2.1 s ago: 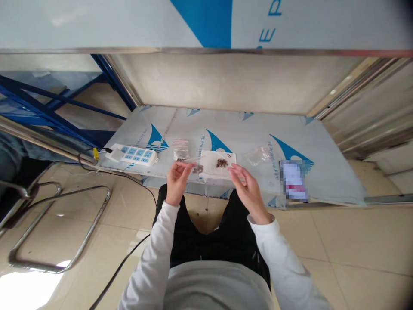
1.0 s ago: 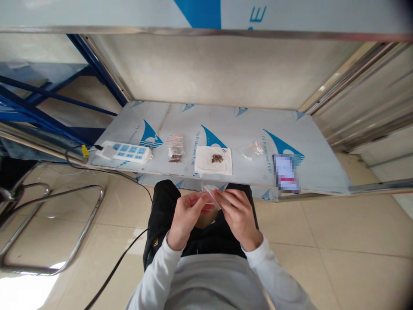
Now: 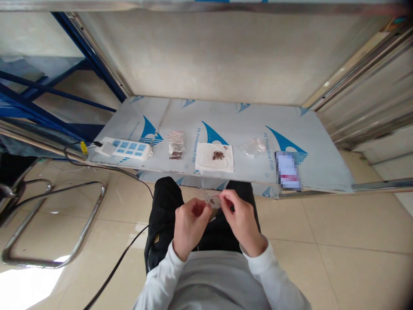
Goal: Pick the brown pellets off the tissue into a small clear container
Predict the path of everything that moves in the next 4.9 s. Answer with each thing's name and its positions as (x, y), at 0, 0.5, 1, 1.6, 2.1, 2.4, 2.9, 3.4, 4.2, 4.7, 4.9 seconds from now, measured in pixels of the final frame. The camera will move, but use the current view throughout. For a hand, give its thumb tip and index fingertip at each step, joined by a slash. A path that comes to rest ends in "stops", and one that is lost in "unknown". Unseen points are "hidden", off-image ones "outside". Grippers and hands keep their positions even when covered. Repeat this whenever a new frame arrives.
small clear zip bag: (213, 201) (216, 188) (215, 151) hidden hidden hidden hidden (216, 146) (228, 178) (255, 148) (259, 145)
left hand: (211, 204)/(209, 213) (220, 196)/(222, 176) (210, 152)/(212, 148) (215, 154)/(213, 150) (219, 151)/(217, 149) (210, 151)/(210, 146) (226, 151)/(226, 146) (214, 148)/(213, 142) (218, 185)/(217, 187) (188, 173)/(188, 174) (177, 167)/(177, 167)
right hand: (222, 200)/(215, 197) (219, 189)/(216, 184) (240, 188)/(236, 183) (237, 195)/(233, 190) (236, 197)/(231, 191) (235, 198)/(231, 192) (236, 198)/(231, 193) (229, 179)/(226, 173) (236, 170)/(231, 175) (257, 146)/(260, 142) (257, 146)/(263, 139)

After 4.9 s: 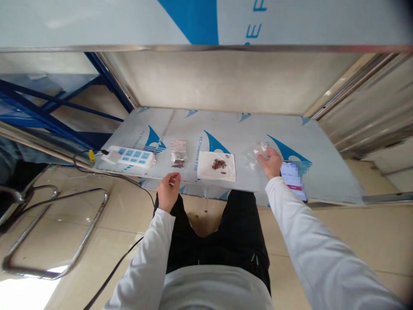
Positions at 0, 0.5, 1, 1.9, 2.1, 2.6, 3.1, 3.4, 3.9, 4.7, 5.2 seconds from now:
small clear zip bag: (178, 154) (178, 154) (175, 154) (200, 194) (206, 192) (208, 209) (207, 214) (208, 226) (213, 208) (217, 161) hidden
left hand: (178, 176)/(178, 175) (177, 157)/(172, 157) (169, 154)/(170, 154) (194, 188)/(202, 201) (209, 194)/(210, 201) (215, 209)/(208, 220) (210, 211)/(210, 217) (213, 214)/(210, 223) (216, 214)/(214, 227) (210, 163)/(214, 157) (219, 160)/(219, 158)
right hand: (258, 155)/(264, 148) (256, 176)/(261, 167) (239, 192)/(241, 184) (220, 195)/(217, 194) (217, 207)/(211, 208) (204, 220)/(205, 217) (211, 215)/(206, 223) (211, 218)/(205, 232) (221, 209)/(211, 209) (237, 179)/(243, 175) (236, 201)/(236, 194)

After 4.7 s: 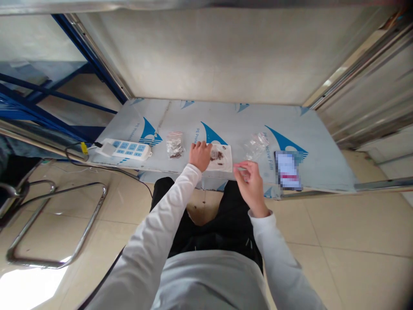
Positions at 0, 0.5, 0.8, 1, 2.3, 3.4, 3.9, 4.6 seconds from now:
small clear zip bag: (214, 152) hidden hidden hidden (243, 151) hidden hidden hidden
small clear zip bag: (175, 145) (175, 145) (175, 145) (175, 145) (175, 145) (204, 171) (210, 200) (214, 194)
left hand: (207, 155)/(211, 148) (216, 151)/(216, 149) (224, 151)/(219, 150) unknown
right hand: (234, 169)/(239, 165) (232, 191)/(233, 184) (231, 193)/(231, 185) (229, 194)/(230, 187) (250, 147)/(251, 150) (210, 173)/(207, 176) (208, 205)/(208, 195) (218, 196)/(213, 190)

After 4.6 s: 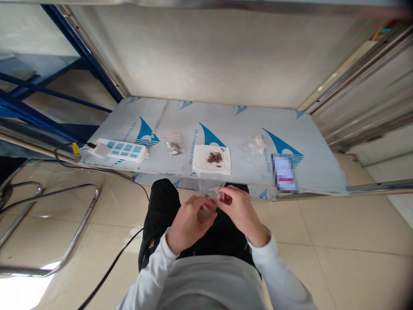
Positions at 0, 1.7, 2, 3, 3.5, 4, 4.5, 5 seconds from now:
small clear zip bag: (214, 197) hidden (222, 171) (214, 156) (228, 154) (254, 147) hidden hidden
small clear zip bag: (174, 145) (174, 145) (174, 145) (174, 145) (174, 145) (172, 146) (195, 167) (207, 209)
right hand: (218, 199)/(213, 193) (231, 192)/(229, 186) (230, 169)/(228, 167) (218, 160)/(218, 153) (232, 147)/(233, 148) (254, 146)/(257, 140) (203, 168)/(204, 158) (213, 213)/(203, 204)

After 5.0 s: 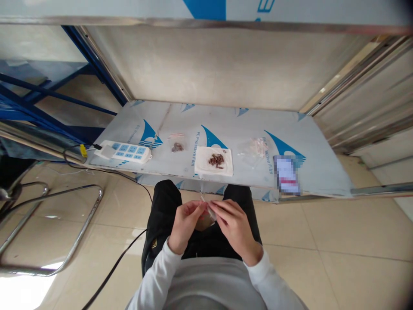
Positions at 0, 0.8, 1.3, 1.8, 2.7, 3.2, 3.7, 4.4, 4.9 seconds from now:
small clear zip bag: (209, 209) (214, 212) (213, 204) (215, 158) (219, 162) (221, 164) (218, 182) (254, 150) (254, 149)
left hand: (208, 203)/(208, 206) (214, 211)/(211, 221) (222, 219)/(214, 197) (214, 165)/(214, 157) (217, 158)/(215, 156) (224, 173)/(219, 159) (212, 187)/(211, 189) (178, 152)/(171, 150) (174, 149)/(172, 151)
right hand: (215, 214)/(205, 204) (220, 207)/(215, 209) (216, 207)/(214, 206) (236, 180)/(232, 178) (229, 201)/(223, 199) (231, 184)/(231, 177) (229, 173)/(225, 174) (262, 151)/(269, 143) (243, 196)/(244, 189)

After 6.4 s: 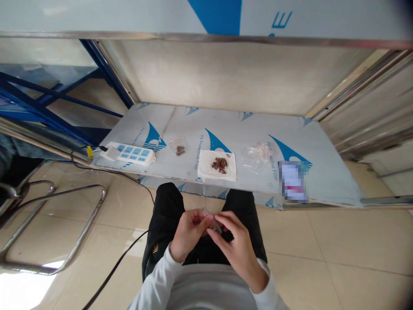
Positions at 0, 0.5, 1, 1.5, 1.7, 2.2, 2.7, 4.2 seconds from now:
small clear zip bag: (212, 221) (215, 230) (211, 221) (210, 215) (215, 209) (224, 182) (222, 160) (224, 170)
left hand: (215, 215)/(211, 222) (218, 217)/(213, 227) (219, 217)/(215, 227) (221, 219)/(216, 231) (223, 220)/(218, 224) (223, 184)/(225, 171) (217, 160)/(218, 155) (213, 173)/(214, 175)
right hand: (211, 229)/(209, 218) (215, 221)/(211, 233) (217, 226)/(215, 231) (222, 222)/(215, 223) (221, 213)/(214, 204) (231, 182)/(228, 176) (233, 200)/(229, 194) (235, 169)/(235, 166)

